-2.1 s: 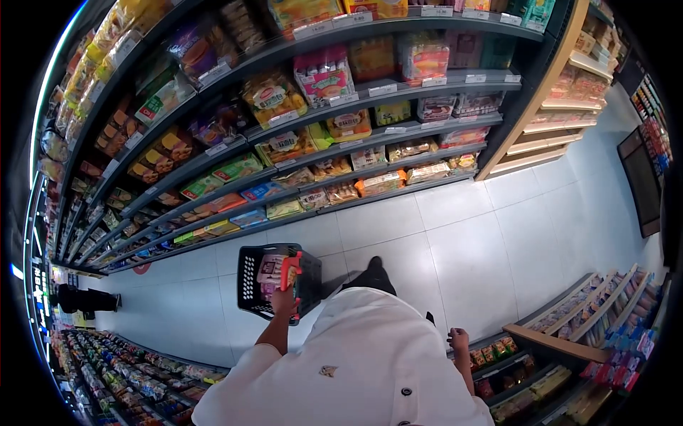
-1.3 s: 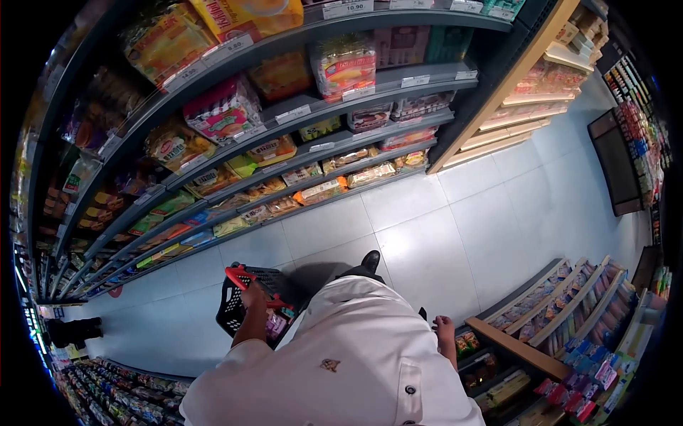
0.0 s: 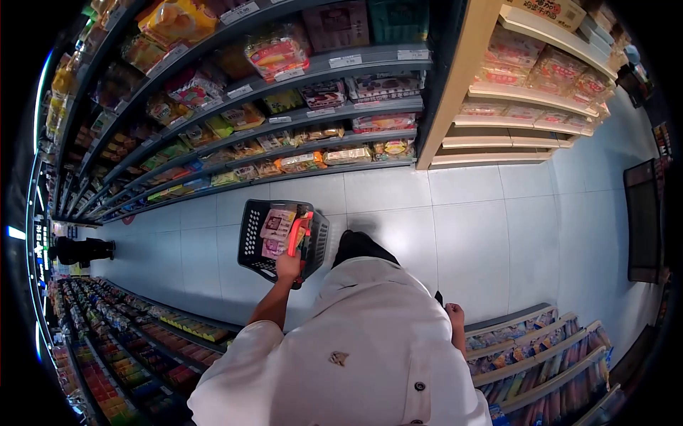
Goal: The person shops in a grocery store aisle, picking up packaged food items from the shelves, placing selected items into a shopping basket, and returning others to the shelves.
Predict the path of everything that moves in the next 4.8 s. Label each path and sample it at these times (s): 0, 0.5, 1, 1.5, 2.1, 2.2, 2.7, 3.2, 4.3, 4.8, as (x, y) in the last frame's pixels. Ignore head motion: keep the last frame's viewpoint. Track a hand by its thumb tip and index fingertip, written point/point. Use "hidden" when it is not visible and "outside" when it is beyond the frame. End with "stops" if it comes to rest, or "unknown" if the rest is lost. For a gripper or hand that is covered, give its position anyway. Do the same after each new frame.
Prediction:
black shopping basket with red handle: (283, 241) (315, 240) (341, 224) (378, 217) (410, 221) (410, 223) (403, 227) (395, 224) (448, 206) (446, 211)
left hand: (298, 250)/(294, 256) (332, 238)/(324, 243) (358, 211)/(347, 217) (395, 238)/(386, 243) (431, 247)/(420, 253) (431, 247)/(420, 251) (443, 247)/(430, 255) (447, 246)/(435, 255) (470, 221)/(458, 231) (466, 220)/(458, 229)
right hand: (447, 303)/(447, 305) (463, 296)/(462, 298) (507, 262)/(505, 265) (519, 235)/(518, 236) (529, 241)/(527, 244) (525, 241)/(525, 242) (523, 231)/(521, 232) (518, 216)/(517, 217) (561, 127)/(557, 126) (609, 64)/(604, 59)

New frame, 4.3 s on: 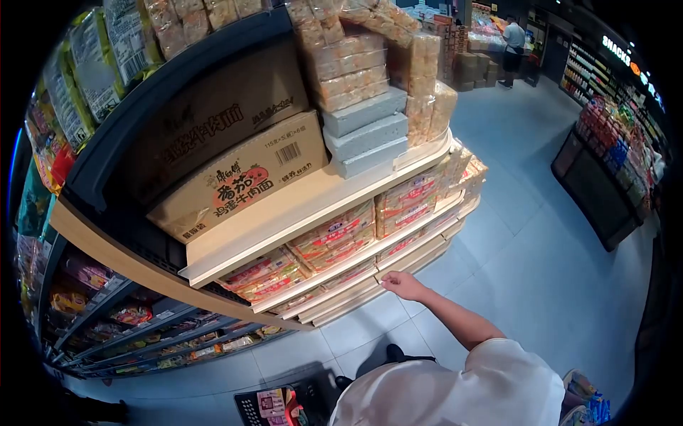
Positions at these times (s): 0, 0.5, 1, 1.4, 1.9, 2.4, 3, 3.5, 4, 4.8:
black shopping basket with red handle: (280, 407) (281, 411) (280, 414) (273, 421) (277, 425) outside (245, 417) (248, 409) (247, 409) (233, 413)
left hand: (304, 414)/(300, 421) (303, 413)/(300, 419) (304, 423)/outside (305, 421)/outside (319, 417)/(318, 424) (320, 425)/outside outside outside outside outside
right hand: (384, 283)/(383, 279) (369, 192)/(363, 183) (323, 304)/(317, 291) (344, 359)/(335, 349) (323, 395)/(312, 387) (316, 417)/(315, 418) (291, 425)/(290, 425) outside outside/(283, 425) (275, 424)/(273, 421)

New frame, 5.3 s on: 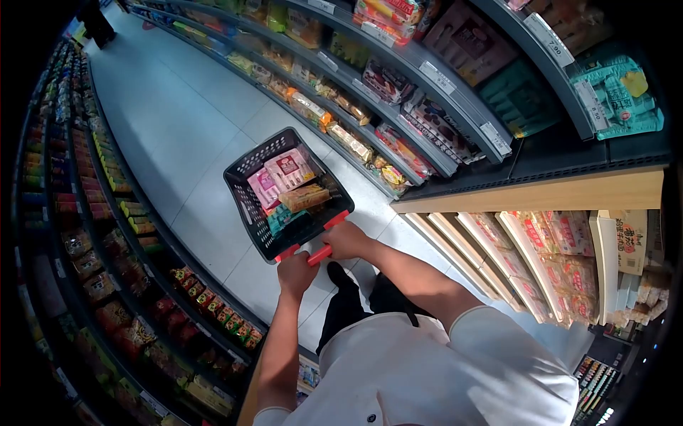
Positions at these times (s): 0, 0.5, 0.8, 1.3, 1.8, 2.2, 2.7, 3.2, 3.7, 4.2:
black shopping basket with red handle: (288, 195) (279, 168) (274, 156) (259, 140) (243, 132) (242, 129) (247, 128) (246, 129) (242, 130) (238, 136)
maroon and white bag of chocolate pies: (386, 81) (386, 81) (386, 81) (386, 81) (381, 81) (380, 80) (380, 87) (376, 88) (365, 86) (330, 110)
left hand: (316, 261)/(308, 261) (295, 233)/(287, 232) (288, 223)/(281, 225) (272, 198)/(266, 202) (261, 182)/(256, 181) (258, 177)/(255, 169) (260, 171)/(254, 177) (260, 174)/(255, 171) (259, 174)/(256, 172) (264, 137)/(258, 135)
right hand: (329, 252)/(333, 246) (307, 229)/(309, 217) (341, 160)/(348, 137) (384, 81)/(396, 73) (383, 80)/(388, 78) (377, 85)/(379, 82) (379, 92)/(385, 86) (382, 96)/(395, 74) (374, 96)/(374, 76) (361, 78)/(369, 70)

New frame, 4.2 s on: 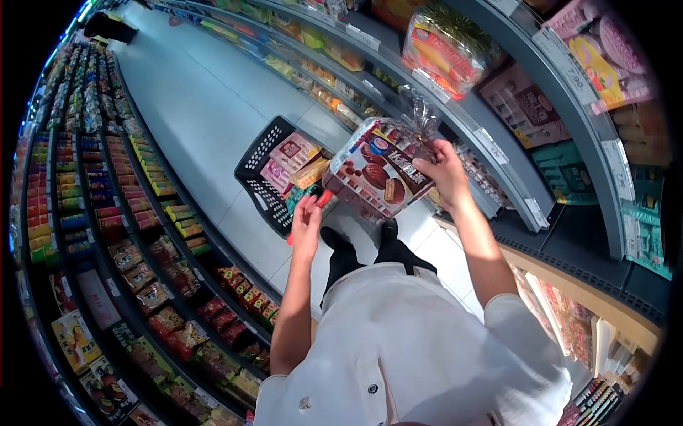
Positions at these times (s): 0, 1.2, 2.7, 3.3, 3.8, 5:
maroon and white bag of chocolate pies: (380, 168) (352, 197) (352, 235) (369, 237) (383, 225) (439, 116)
left hand: (316, 208)/(309, 195) (328, 239)/(315, 217) (343, 275)/(328, 250) (362, 266)/(347, 245) (352, 244)/(347, 209) (319, 221)/(313, 207)
right hand: (414, 161)/(423, 144) (393, 201)/(379, 180) (388, 250)/(376, 221) (407, 249)/(400, 203) (401, 225)/(409, 196) (437, 136)/(446, 126)

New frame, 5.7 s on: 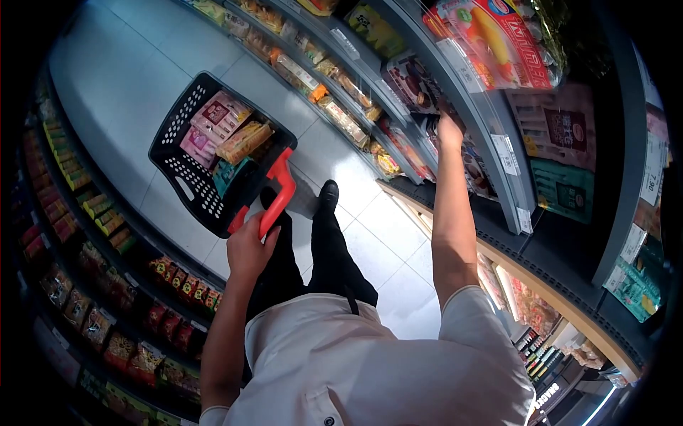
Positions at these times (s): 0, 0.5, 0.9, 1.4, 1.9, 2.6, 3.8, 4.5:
right hand: (439, 98)/(449, 94) (435, 100)/(447, 100) (439, 90)/(449, 89) (435, 85)/(441, 84) (434, 81)/(443, 80) (445, 84)/(452, 82) (429, 87)/(436, 81) (427, 81)/(439, 76)

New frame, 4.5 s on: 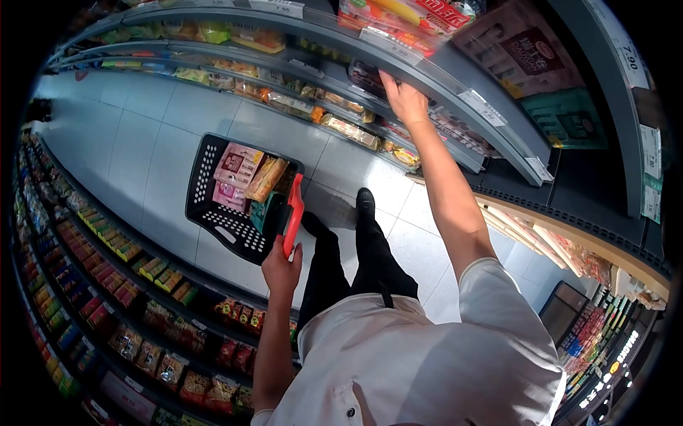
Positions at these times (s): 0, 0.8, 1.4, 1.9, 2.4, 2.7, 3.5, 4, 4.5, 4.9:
black shopping basket with red handle: (244, 197) (244, 199) (243, 199) (242, 199) (242, 202) (242, 201) (227, 208) (202, 202) (168, 186) (148, 160)
left hand: (299, 246)/(286, 239) (299, 245)/(287, 242) (298, 245)/(287, 241) (298, 245)/(286, 241) (297, 245)/(285, 241) (296, 244)/(285, 240) (292, 247)/(282, 242) (266, 244)/(258, 242) (217, 218)/(211, 217) (182, 207)/(178, 212)
right hand: (378, 72)/(392, 61) (381, 77)/(389, 66) (368, 84)/(390, 64) (374, 82)/(388, 68) (372, 87)/(389, 70) (371, 98)/(382, 74) (305, 237)/(291, 215) (273, 228)/(273, 223) (223, 203)/(224, 197) (188, 187)/(189, 182)

